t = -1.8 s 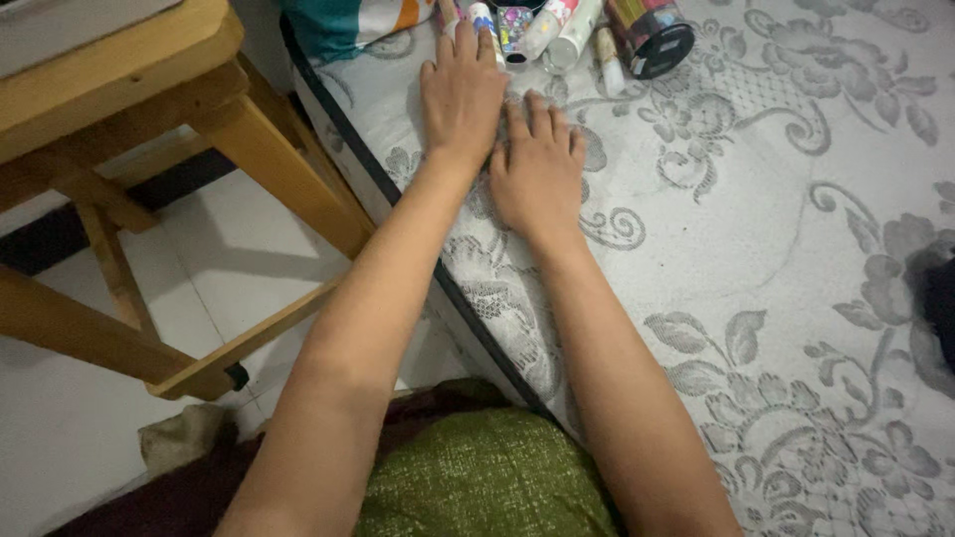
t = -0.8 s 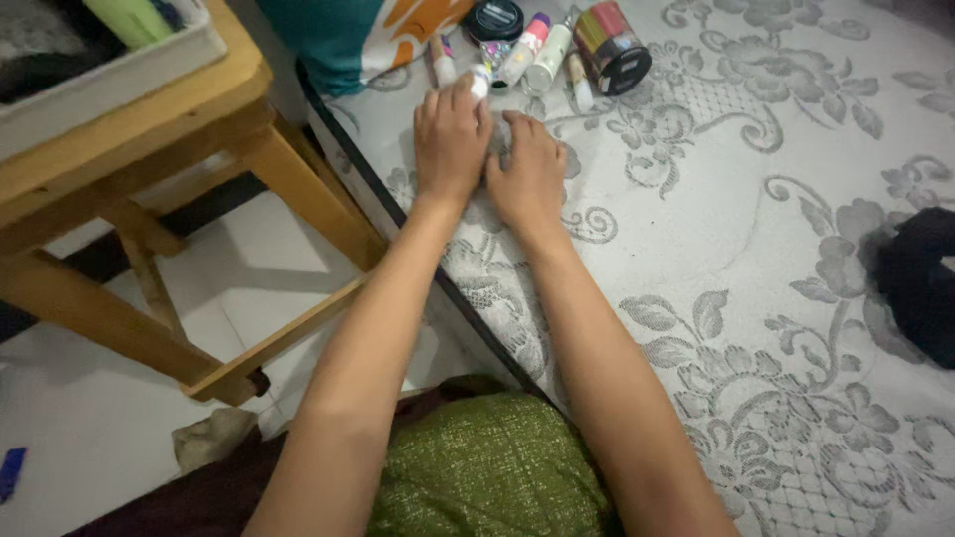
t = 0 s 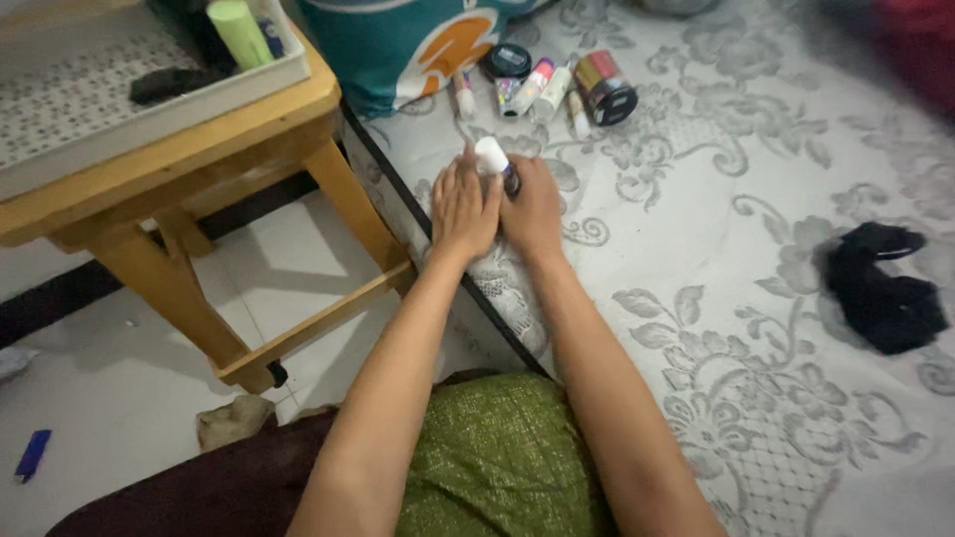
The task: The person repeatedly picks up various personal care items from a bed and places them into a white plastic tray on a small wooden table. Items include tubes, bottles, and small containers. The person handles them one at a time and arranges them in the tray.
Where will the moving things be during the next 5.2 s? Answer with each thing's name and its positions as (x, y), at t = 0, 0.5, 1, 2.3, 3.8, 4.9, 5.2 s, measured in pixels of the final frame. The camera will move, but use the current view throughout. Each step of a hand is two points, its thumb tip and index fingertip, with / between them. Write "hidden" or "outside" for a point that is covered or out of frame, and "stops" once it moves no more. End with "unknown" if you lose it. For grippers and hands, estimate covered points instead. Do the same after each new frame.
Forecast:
white-capped bottle with blue label: (498, 164) (495, 201) (352, 169) outside outside stops
left hand: (502, 169)/(467, 134) (438, 283)/(433, 248) (205, 146)/(126, 71) (210, 142)/(165, 96) (362, 198)/(354, 161) (487, 142)/(477, 106) (484, 139)/(480, 116)
right hand: (495, 181)/(507, 160) (485, 216)/(501, 191) (345, 191)/(354, 161) outside (511, 219)/(536, 182) (497, 182)/(510, 148) (495, 186)/(511, 152)

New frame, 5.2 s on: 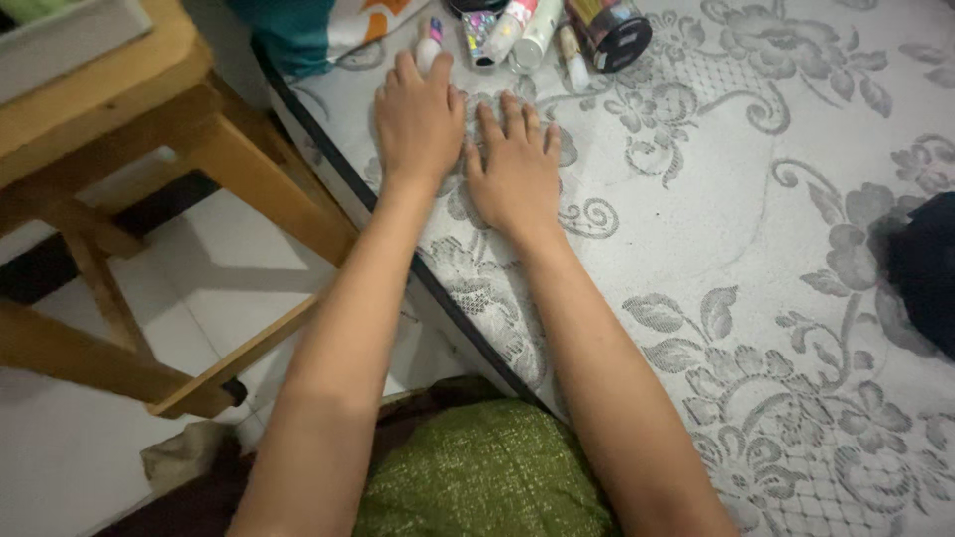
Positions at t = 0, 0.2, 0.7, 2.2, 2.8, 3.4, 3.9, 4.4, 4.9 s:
clear-capped bottle with magenta label: (430, 43) (428, 76) (444, 115) outside outside outside stops
left hand: (451, 89)/(444, 58) (450, 111)/(441, 75) (418, 130)/(416, 100) (61, 88)/outside (51, 97)/outside (52, 84)/outside (354, 184)/(320, 113) (477, 156)/(434, 110) (472, 83)/(434, 63)
right hand: (468, 152)/(487, 105) (465, 147)/(486, 94) (441, 144)/(458, 107) outside outside (367, 151)/(358, 92) (470, 199)/(510, 141) (482, 142)/(499, 101) (510, 125)/(514, 104)

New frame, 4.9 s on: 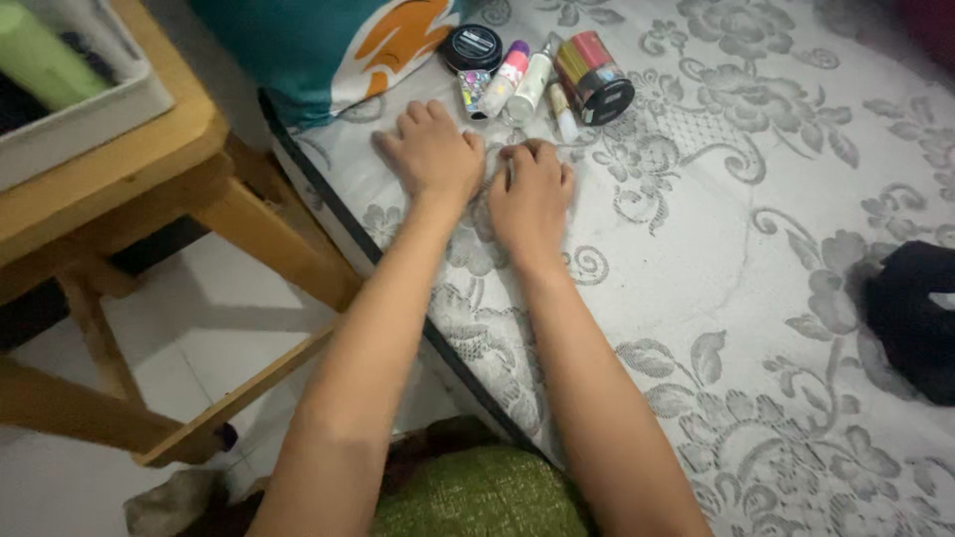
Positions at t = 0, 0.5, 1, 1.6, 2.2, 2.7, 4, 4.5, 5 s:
white bottle with pink label: (503, 84) (503, 84) (476, 138) (480, 150) (397, 232) outside outside outside outside
left hand: (466, 132)/(430, 113) (503, 120)/(481, 92) (465, 126)/(450, 137) (475, 178)/(463, 147) (393, 319)/(390, 305) outside (15, 204)/outside (26, 193)/outside (92, 193)/outside
right hand: (503, 172)/(507, 152) (495, 180)/(511, 150) (471, 167)/(499, 110) (470, 179)/(496, 155) (380, 259)/(408, 231) outside outside outside (460, 246)/(460, 200)

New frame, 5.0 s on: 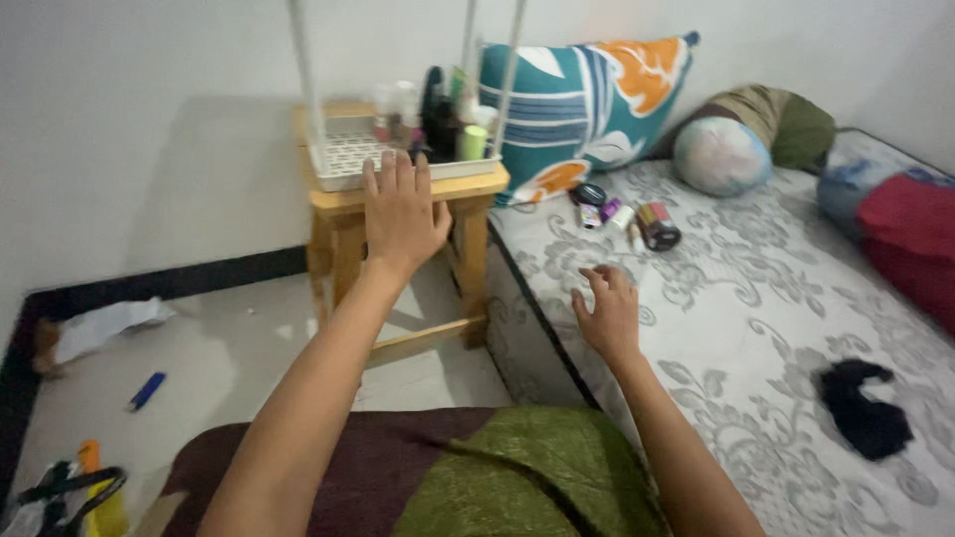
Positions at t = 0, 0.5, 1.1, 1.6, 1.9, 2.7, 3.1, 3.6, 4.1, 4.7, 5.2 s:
small colorful patterned container: (589, 215) (589, 215) (589, 215) (591, 227) (590, 228) (575, 283) (541, 277) (409, 131) (393, 127) stops
left hand: (445, 206)/(418, 159) (578, 315)/(571, 278) (575, 279)/(567, 255) (590, 245)/(594, 218) (591, 239)/(595, 221) (568, 311)/(560, 265) (421, 189)/(406, 157) (428, 205)/(392, 175) (418, 201)/(396, 180) (420, 203)/(393, 179) (433, 192)/(405, 153)
right hand: (573, 293)/(580, 268) (584, 307)/(606, 285) (583, 276)/(594, 259) (581, 281)/(595, 262) (580, 280)/(595, 262) (578, 297)/(585, 284) (533, 284)/(544, 272) (409, 134)/(421, 111) (392, 129)/(410, 115) (410, 153)/(425, 138) (590, 310)/(614, 289)

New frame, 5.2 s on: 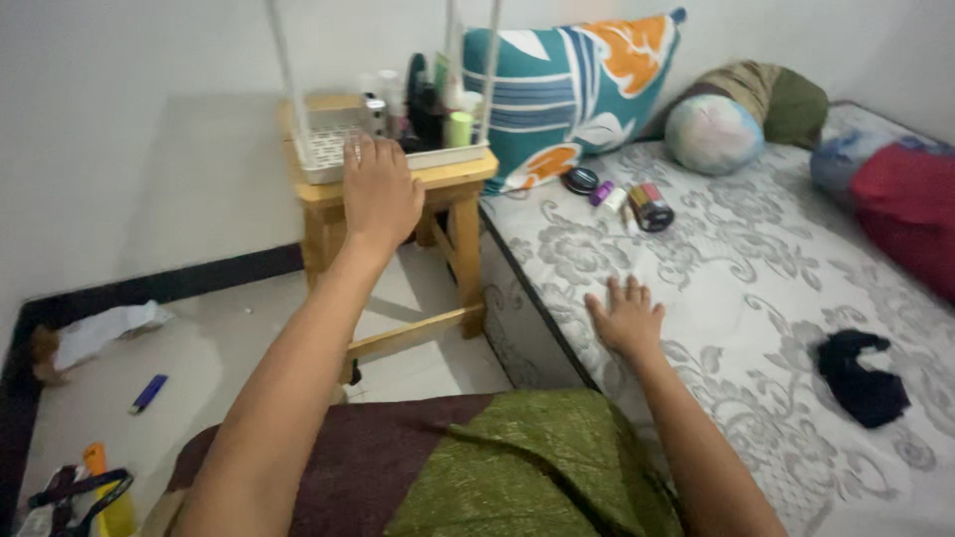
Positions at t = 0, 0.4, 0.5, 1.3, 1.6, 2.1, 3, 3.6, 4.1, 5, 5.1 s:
pale glass spray bottle: (612, 203) (612, 203) (612, 203) (609, 217) (611, 219) (591, 241) (588, 243) (549, 256) (424, 123) (379, 105) (377, 108)
left hand: (423, 181)/(393, 143) (568, 292)/(563, 256) (582, 297)/(573, 260) (579, 258)/(574, 238) (584, 251)/(580, 236) (592, 235)/(585, 224) (576, 241)/(579, 233) (502, 252)/(498, 244) (393, 198)/(369, 165) (378, 191)/(370, 150) (377, 187)/(374, 159)
right hand: (586, 292)/(610, 270) (585, 297)/(610, 273) (586, 294)/(609, 269) (588, 227)/(624, 212) (592, 229)/(615, 227) (585, 257)/(597, 257) (572, 254)/(597, 239) (534, 260)/(551, 253) (415, 150)/(435, 128) (374, 135)/(396, 113) (371, 139)/(392, 113)

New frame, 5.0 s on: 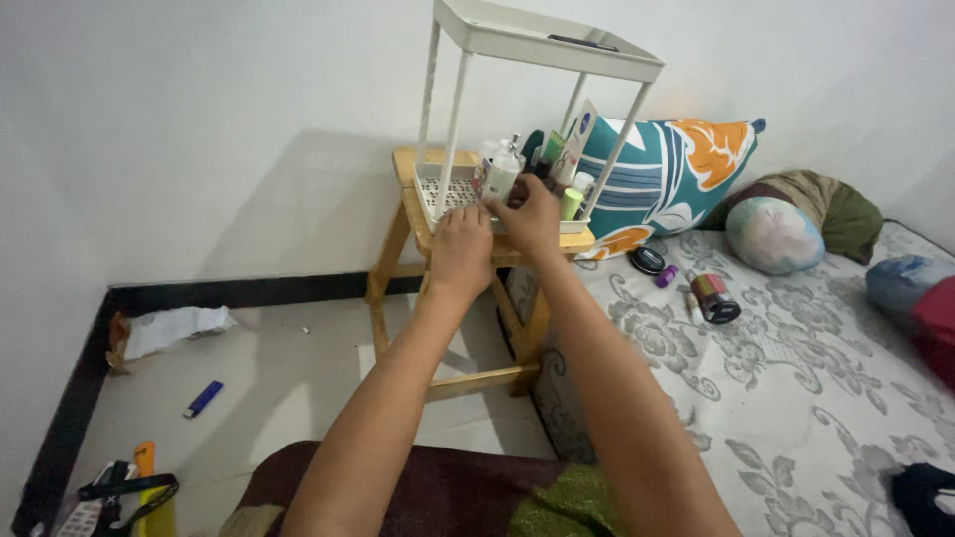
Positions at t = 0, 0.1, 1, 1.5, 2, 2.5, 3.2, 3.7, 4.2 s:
slim beige tube with white cap: (694, 307) (694, 307) (694, 307) (694, 307) (695, 323) (654, 336) (651, 338) (586, 346) (536, 196)
left hand: (479, 249)/(481, 211) (480, 245)/(483, 220) (641, 362)/(641, 335) (653, 355)/(644, 331) (652, 335)/(643, 327) (648, 318)/(651, 311) (639, 335)/(648, 326) (533, 355)/(534, 344) (466, 220)/(414, 157)
right hand: (486, 197)/(509, 181) (483, 201)/(506, 181) (651, 380)/(679, 364) (678, 346)/(700, 342) (688, 334)/(696, 339) (651, 340)/(660, 340) (639, 342)/(665, 318) (581, 362)/(586, 325) (523, 207)/(543, 162)

